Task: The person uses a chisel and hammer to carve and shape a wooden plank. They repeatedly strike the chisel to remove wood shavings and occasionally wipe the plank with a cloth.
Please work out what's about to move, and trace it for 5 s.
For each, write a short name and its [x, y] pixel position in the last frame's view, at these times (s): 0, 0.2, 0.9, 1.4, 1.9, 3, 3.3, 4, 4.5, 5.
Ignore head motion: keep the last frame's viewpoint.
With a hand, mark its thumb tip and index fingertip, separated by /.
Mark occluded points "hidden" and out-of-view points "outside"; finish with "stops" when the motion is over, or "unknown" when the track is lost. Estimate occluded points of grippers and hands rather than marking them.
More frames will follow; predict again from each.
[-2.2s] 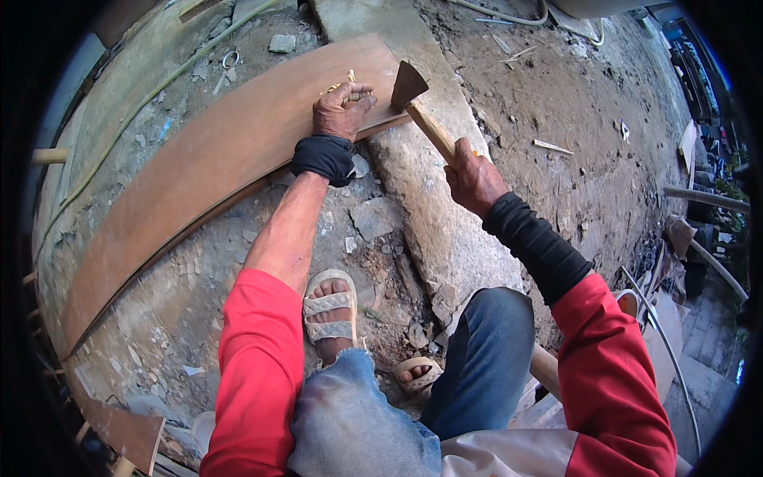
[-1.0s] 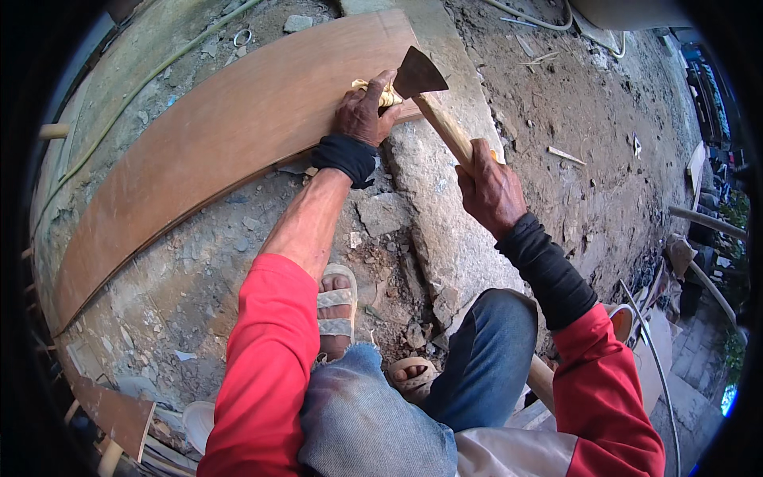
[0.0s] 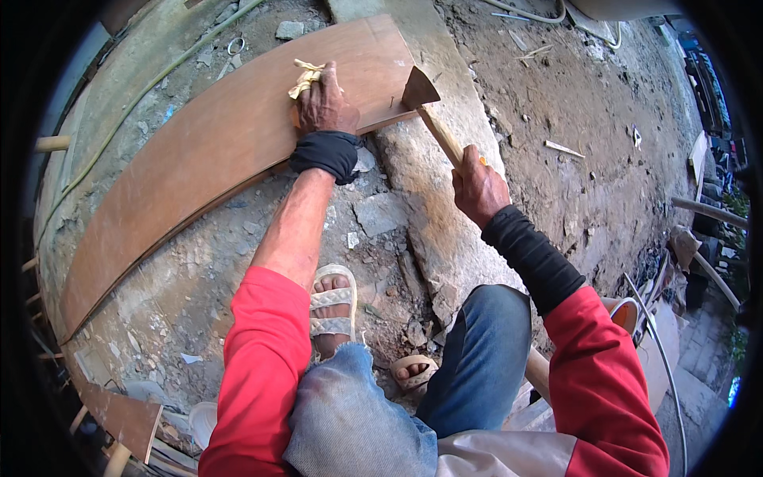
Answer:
hatchet with wooden handle: [440, 129] [439, 128] [450, 107] [503, 104] [515, 120] [459, 136] [454, 154] [435, 155] [444, 122] [518, 99]
right hand: [456, 172]/[468, 163] [455, 174]/[467, 163] [453, 156]/[468, 137] [469, 153]/[493, 126] [468, 152]/[491, 134] [456, 165]/[469, 144] [439, 169]/[443, 173] [429, 189]/[439, 182] [460, 150]/[464, 133] [480, 147]/[493, 135]

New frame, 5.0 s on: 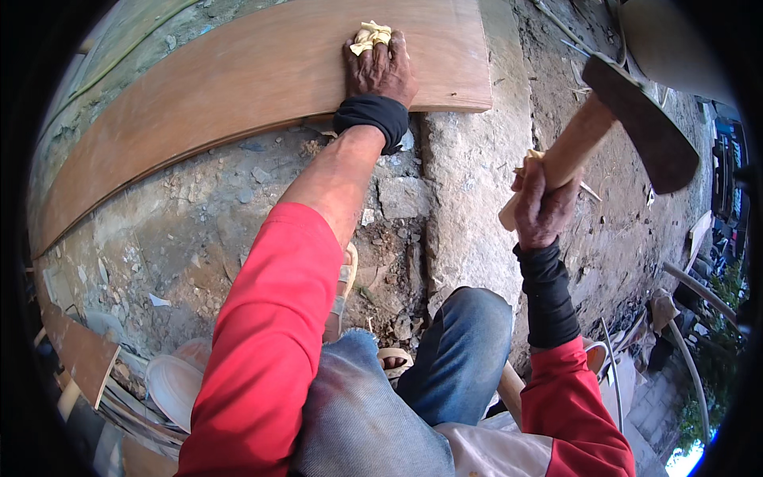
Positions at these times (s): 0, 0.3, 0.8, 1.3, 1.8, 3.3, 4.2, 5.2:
hatchet with wooden handle: [582, 134] [529, 114] [475, 162] [487, 191] [492, 194] [502, 188] [495, 193] [492, 227]
long layered plywood plank: [242, 82] [242, 82] [242, 82] [242, 82] [242, 82] [191, 99] [239, 97] [302, 76]
left hand: [405, 55]/[396, 31] [404, 56]/[396, 30] [390, 60]/[387, 32] [368, 101]/[369, 77] [236, 199]/[236, 188] [183, 153]/[181, 172] [151, 154]/[161, 159] [212, 149]/[197, 135]
right hand: [532, 165]/[546, 158] [516, 159]/[536, 151] [478, 202]/[495, 198] [485, 230]/[501, 226] [485, 229]/[500, 225] [499, 222]/[520, 206] [497, 232]/[512, 225] [503, 257]/[516, 242]

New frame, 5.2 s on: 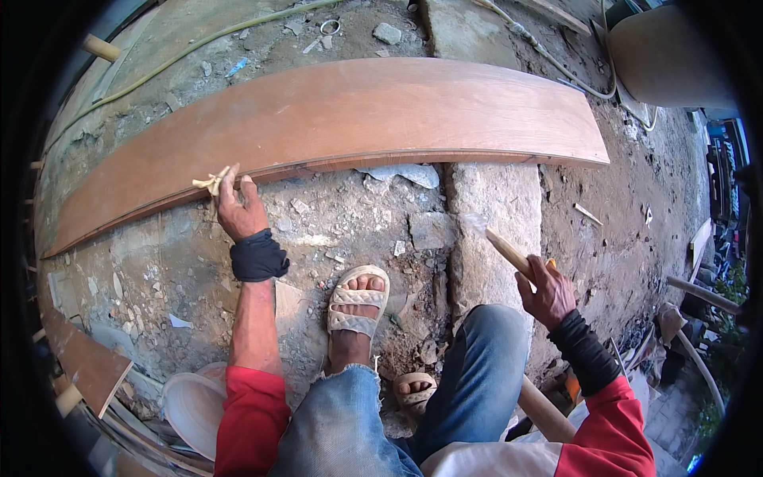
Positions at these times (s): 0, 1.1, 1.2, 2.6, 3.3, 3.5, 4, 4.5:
hatchet with wooden handle: [509, 253] [397, 212] [400, 179] [391, 200] [418, 152] [468, 197] [547, 235] [511, 215]
left hand: [255, 176]/[240, 162] [293, 177]/[279, 138] [294, 177]/[280, 137] [291, 170]/[281, 136] [284, 173]/[277, 136] stops
right hand: [520, 278]/[530, 264] [418, 214]/[423, 177] [417, 189]/[428, 155] [409, 214]/[422, 181] [434, 193]/[448, 186] [483, 226]/[495, 218] [545, 231]/[532, 237] [523, 196]/[509, 199]

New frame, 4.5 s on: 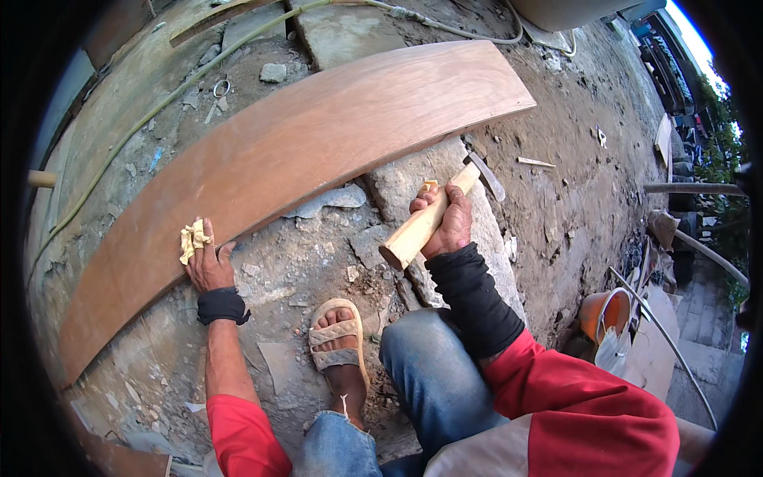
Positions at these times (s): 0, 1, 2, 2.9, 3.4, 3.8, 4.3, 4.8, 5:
hatchet with wooden handle: [445, 203] [417, 195] [451, 199] [454, 188] [451, 184] [456, 188] [455, 197] [463, 221] [462, 216]
left hand: [230, 242]/[206, 217] [229, 241]/[205, 216] [208, 327]/[204, 320] [265, 449]/[263, 446] [269, 441]/[268, 439] [252, 450]/[253, 445] outside/[236, 468] [244, 297]/[248, 285] [322, 213]/[320, 194]
right hand: [449, 179]/[436, 188] [424, 176]/[416, 185] [446, 175]/[440, 183] [447, 171]/[441, 179] [445, 171]/[439, 179] [450, 172]/[442, 182] [450, 187]/[443, 202] [462, 235]/[464, 245] [464, 235]/[467, 246]

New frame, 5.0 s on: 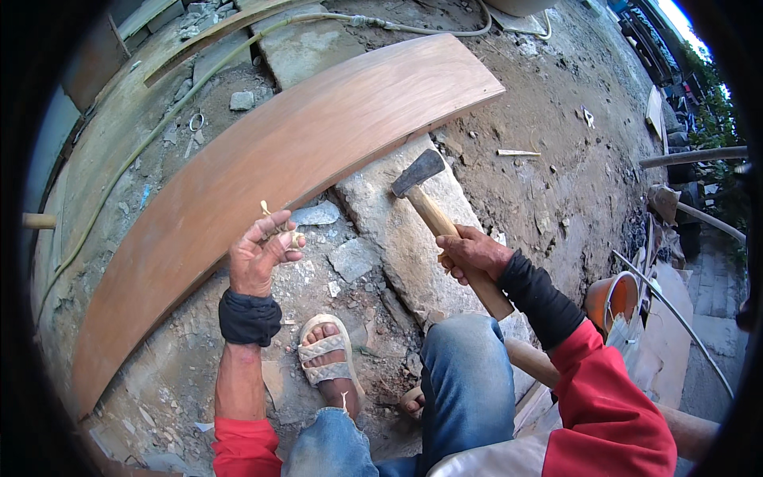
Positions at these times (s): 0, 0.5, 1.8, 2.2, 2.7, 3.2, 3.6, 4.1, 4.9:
hatchet with wooden handle: [436, 219] [430, 219] [412, 157] [399, 151] [400, 151] [415, 157] [424, 167] [417, 182] [407, 166]
left hand: [287, 234]/[286, 215] [343, 137]/[343, 133] [360, 150]/[357, 134] [363, 146]/[348, 127] [362, 148]/[347, 124] [352, 154]/[337, 119] [327, 189]/[309, 148] stops
right hand: [439, 239]/[445, 249] [430, 244]/[435, 252] [426, 201]/[440, 193] [416, 198]/[430, 184] [418, 200]/[434, 189] [428, 197]/[443, 189] [437, 203]/[451, 195] [447, 176]/[435, 151] [436, 190]/[441, 187]

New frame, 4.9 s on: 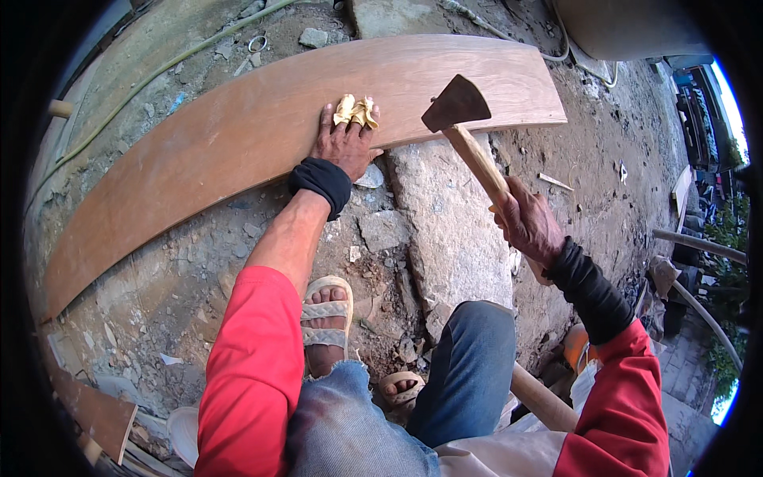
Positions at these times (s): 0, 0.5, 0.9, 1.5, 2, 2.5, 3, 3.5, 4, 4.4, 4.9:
hatchet with wooden handle: [477, 161] [469, 153] [533, 133] [490, 145] [645, 161] [595, 135] [466, 167] [464, 161] [328, 222] [343, 225] [374, 200]
long layered plywood plank: [247, 135] [247, 135] [247, 135] [247, 135] [247, 135] [247, 135] [247, 135] [247, 135] [247, 135] [198, 156] [280, 140]
left hand: [376, 150]/[375, 107] [375, 150]/[375, 106] [374, 151]/[375, 106] [376, 150]/[376, 107] [376, 149]/[376, 106] [376, 151]/[375, 106] [380, 148]/[378, 105] [339, 205]/[333, 179] [175, 234]/[188, 233] [164, 209]/[180, 205] [165, 216]/[179, 220]
right hand: [499, 193]/[499, 191] [473, 191]/[486, 181] [501, 175]/[517, 161] [475, 184]/[491, 177] [572, 166]/[582, 151] [534, 167]/[542, 163] [466, 200]/[479, 191] [464, 192]/[475, 190] [337, 228]/[340, 239] [349, 240]/[352, 248] [367, 226]/[368, 234]

